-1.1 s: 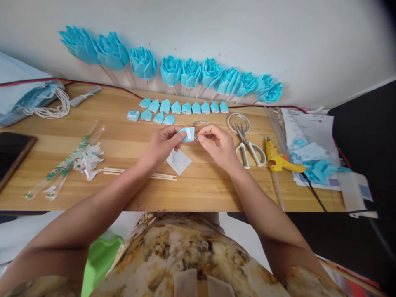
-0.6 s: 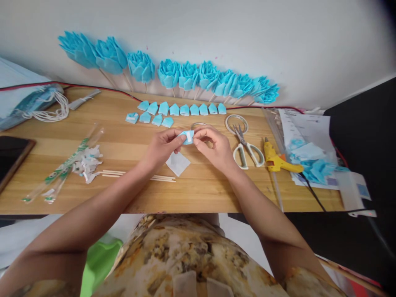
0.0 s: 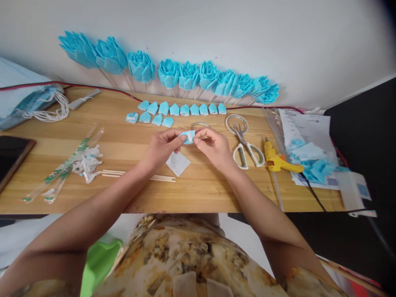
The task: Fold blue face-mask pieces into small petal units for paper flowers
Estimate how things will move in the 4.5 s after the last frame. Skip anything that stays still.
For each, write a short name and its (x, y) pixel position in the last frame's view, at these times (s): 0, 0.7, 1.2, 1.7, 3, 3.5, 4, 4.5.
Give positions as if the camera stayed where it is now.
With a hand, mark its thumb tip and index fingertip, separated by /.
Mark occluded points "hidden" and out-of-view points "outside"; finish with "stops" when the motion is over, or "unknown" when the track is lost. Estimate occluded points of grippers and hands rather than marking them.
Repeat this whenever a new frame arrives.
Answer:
folded blue mask petal: (188, 137) (191, 138) (186, 135) (189, 137) (187, 158) stops
thin tape roll: (200, 130) (200, 130) (200, 130) (200, 130) (200, 130) (200, 130) (207, 132) (193, 113)
white-handled scissors: (244, 147) (244, 147) (244, 147) (244, 147) (244, 147) (244, 147) (244, 146) (253, 155)
left hand: (189, 136)/(185, 142) (191, 136)/(189, 138) (192, 141)/(187, 143) (192, 144)/(185, 147) (177, 128)/(173, 135) (183, 128)/(178, 144) (213, 143)/(205, 145) (196, 112)/(194, 114)
right hand: (194, 140)/(195, 142) (195, 139)/(200, 143) (192, 139)/(193, 142) (193, 141)/(196, 143) (206, 134)/(207, 143) (243, 132)/(242, 128) (241, 150)/(246, 144) (244, 153)/(245, 135)

